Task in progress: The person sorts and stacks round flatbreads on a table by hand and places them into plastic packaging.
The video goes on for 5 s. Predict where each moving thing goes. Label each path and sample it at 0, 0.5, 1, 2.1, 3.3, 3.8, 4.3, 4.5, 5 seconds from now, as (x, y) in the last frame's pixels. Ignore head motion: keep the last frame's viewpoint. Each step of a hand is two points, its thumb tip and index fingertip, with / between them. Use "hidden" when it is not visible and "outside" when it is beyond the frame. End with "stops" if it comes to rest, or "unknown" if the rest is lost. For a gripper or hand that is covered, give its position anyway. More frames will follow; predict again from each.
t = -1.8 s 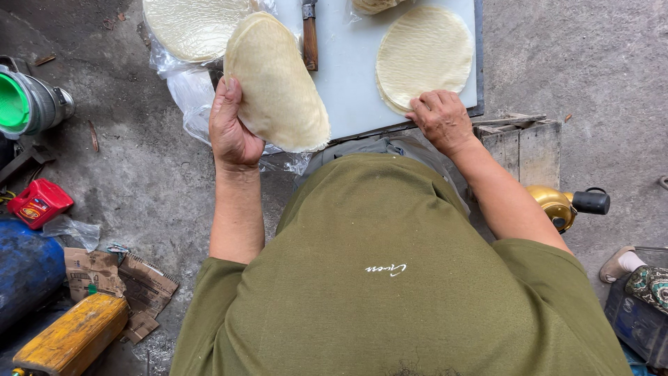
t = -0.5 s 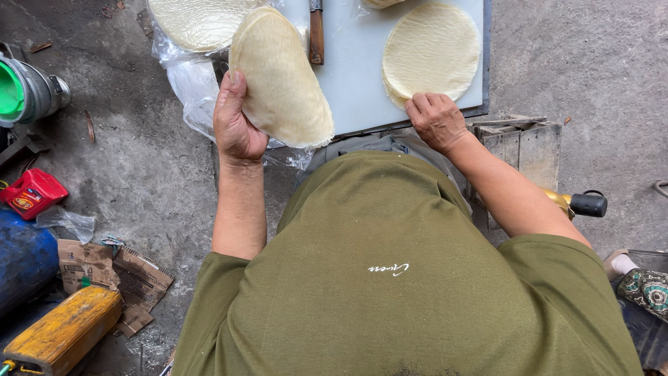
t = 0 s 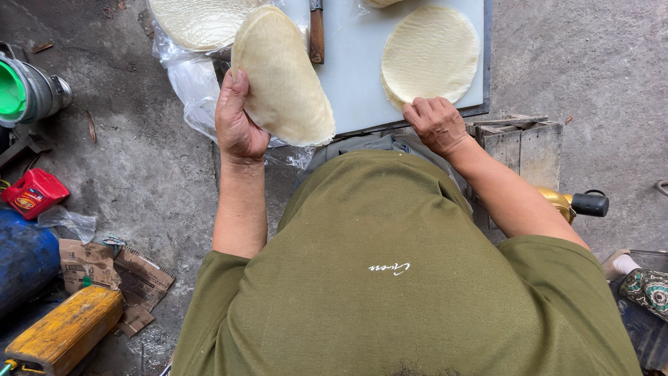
stack of round flatbreads: (282, 78) (315, 94) (307, 96) (307, 96) (308, 105) (316, 99) (311, 90) (313, 91) (316, 88)
thin round flatbread: (430, 56) (428, 58) (423, 55) (423, 55) (411, 67) stops
left hand: (236, 74)/(250, 64) (269, 85)/(279, 82) (361, 124)/(374, 110) (382, 111)/(385, 90) (314, 92)/(293, 73) (293, 90)/(286, 96) (306, 97)/(310, 98) (313, 100)/(318, 101) (324, 98)/(328, 98)
right hand: (414, 112)/(411, 106) (415, 111)/(407, 108) (412, 112)/(401, 100) (410, 115)/(401, 104) (417, 85)/(432, 52) (354, 92)/(355, 79) (320, 99)/(317, 86) (319, 107)/(319, 96) (326, 103)/(323, 96)

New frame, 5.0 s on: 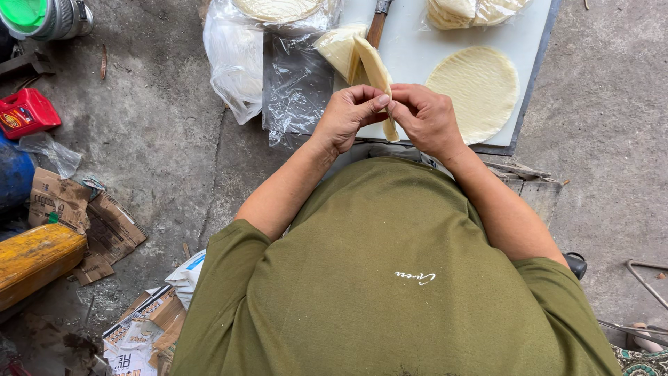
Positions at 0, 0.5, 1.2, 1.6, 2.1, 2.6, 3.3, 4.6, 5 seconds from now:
stack of round flatbreads: (379, 86) (380, 85) (377, 83) (382, 87) (379, 86) (375, 84) (378, 86) (317, 59) (318, 66)
thin round flatbread: hidden hidden hidden hidden (391, 82) (387, 83) (391, 62) (490, 82) (481, 90)
left hand: (383, 98)/(385, 99) (385, 104)/(384, 106) (380, 94)/(364, 101) (380, 96)/(365, 94) (380, 91)/(372, 81) (384, 92)/(384, 82) (379, 84)/(382, 72) (288, 56)/(292, 35) (290, 62)/(295, 44)
right hand: (390, 103)/(388, 96) (394, 99)/(393, 101) (382, 94)/(390, 89) (391, 88)/(396, 90) (394, 87)/(399, 83) (387, 91)/(388, 89) (388, 84)/(400, 78) (454, 103)/(457, 103) (446, 123)/(444, 110)

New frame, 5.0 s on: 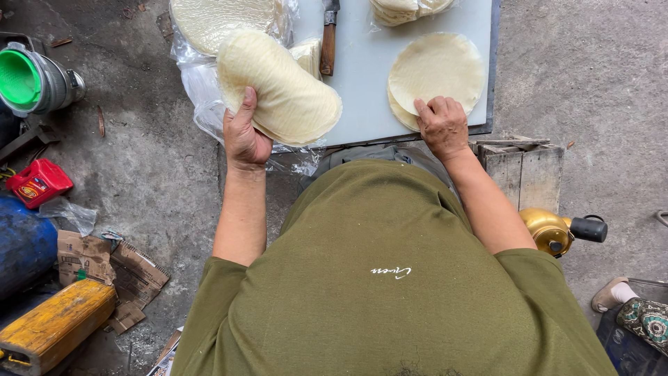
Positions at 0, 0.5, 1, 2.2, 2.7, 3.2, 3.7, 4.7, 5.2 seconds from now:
stack of round flatbreads: (278, 88) (295, 85) (311, 85) (338, 90) (346, 83) (351, 78) (307, 87) (284, 87) (282, 90)
thin round flatbread: (437, 76) (437, 83) (438, 83) (424, 90) (424, 90) (424, 90) (424, 90) (424, 90) hidden
thin round flatbread: hidden hidden hidden hidden hidden (353, 82) (446, 74) (500, 56) (435, 82)
left hand: (249, 91)/(252, 73) (272, 88)/(277, 73) (291, 85)/(296, 71) (326, 88)/(345, 87) (349, 104)/(359, 97) (350, 97)/(362, 99) (275, 92)/(286, 78) (252, 93)/(263, 77) (251, 96)/(263, 79)
right hand: (422, 114)/(416, 101) (410, 132)/(416, 112) (419, 128)/(422, 123) (357, 116)/(357, 97) (359, 112)/(365, 91) (369, 95)/(373, 83) (493, 63)/(482, 60) (525, 43)/(515, 47) (427, 123)/(422, 104)

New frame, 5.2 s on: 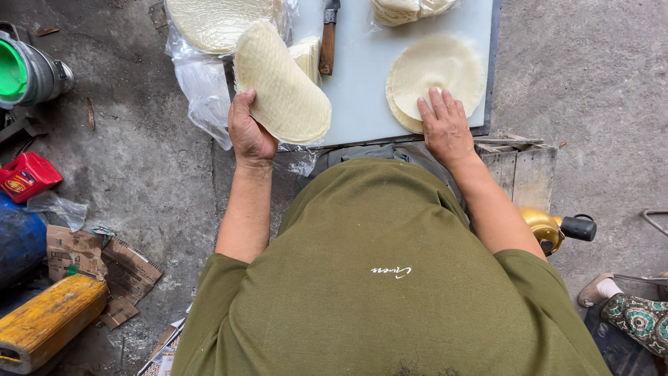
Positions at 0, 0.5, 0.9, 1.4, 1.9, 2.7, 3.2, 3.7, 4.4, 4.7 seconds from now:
stack of round flatbreads: (280, 86) (287, 82) (296, 81) (341, 82) (352, 91) (353, 81) (352, 89) (367, 99) (359, 101) (357, 108)
left hand: (248, 92)/(260, 74) (256, 87)/(266, 74) (267, 86)/(277, 74) (334, 96)/(347, 95) (345, 103)/(353, 104) (362, 109)/(363, 105) (356, 102)/(358, 102) (371, 114)/(361, 118) (360, 99)/(346, 87) (354, 93)/(345, 86)
right hand: (425, 120)/(420, 101) (409, 124)/(406, 102) (398, 134)/(404, 102) (355, 116)/(353, 90) (365, 114)/(364, 101) (367, 105)/(368, 102) (365, 108)/(373, 103) (373, 94)/(375, 92) (366, 106)/(372, 99) (363, 108)/(369, 103)

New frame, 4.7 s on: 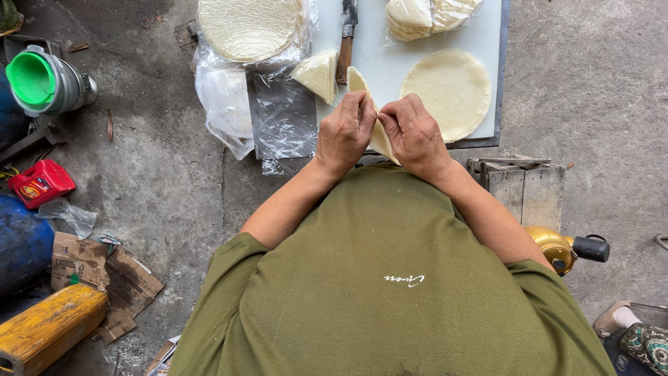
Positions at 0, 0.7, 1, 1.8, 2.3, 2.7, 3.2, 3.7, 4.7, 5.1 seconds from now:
stack of round flatbreads: (374, 117) (389, 102) (386, 103) (393, 105) (391, 107) (390, 107) (386, 101) (381, 93) (290, 80) (289, 89)
thin round flatbread: hidden hidden hidden hidden (405, 108) (411, 104) (418, 99) (443, 86) (464, 85) (456, 93)
left hand: (371, 104)/(363, 96) (374, 103)/(374, 99) (392, 105)/(385, 90) (390, 106)/(381, 91) (384, 103)/(378, 91) (384, 105)/(380, 81) (383, 92)/(384, 98) (356, 96)/(358, 104) (255, 86)/(258, 88) (261, 94)/(264, 95)
right hand: (380, 118)/(385, 113) (407, 97)/(411, 95) (387, 108)/(393, 106) (399, 107)/(397, 101) (408, 106)/(401, 99) (412, 97)/(412, 97) (421, 93)/(418, 84) (467, 73)/(456, 84) (425, 109)/(428, 113) (425, 121)/(429, 115)

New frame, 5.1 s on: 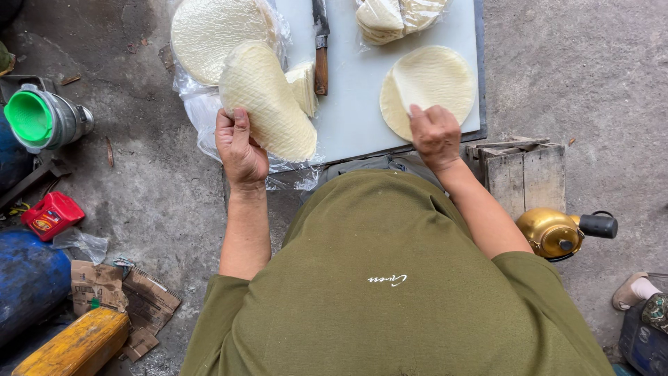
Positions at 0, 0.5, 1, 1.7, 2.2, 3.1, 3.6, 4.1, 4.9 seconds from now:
stack of round flatbreads: (266, 102) (282, 99) (297, 103) (308, 104) (340, 95) (342, 97) (350, 104) (348, 93) (342, 102)
left hand: (239, 111)/(242, 111) (256, 107)/(262, 107) (274, 108)/(277, 116) (287, 107)/(293, 110) (332, 105)/(341, 104) (351, 114)/(353, 108) (354, 115)/(349, 120) (358, 121)/(353, 127) (357, 113)/(357, 107)
right hand: (412, 115)/(415, 107) (395, 122)/(394, 110) (449, 98)/(463, 92) (455, 99)/(472, 92) (352, 114)/(350, 101) (366, 96)/(365, 95) (354, 109)/(358, 105) (354, 101)/(363, 97) (352, 110)/(359, 93)

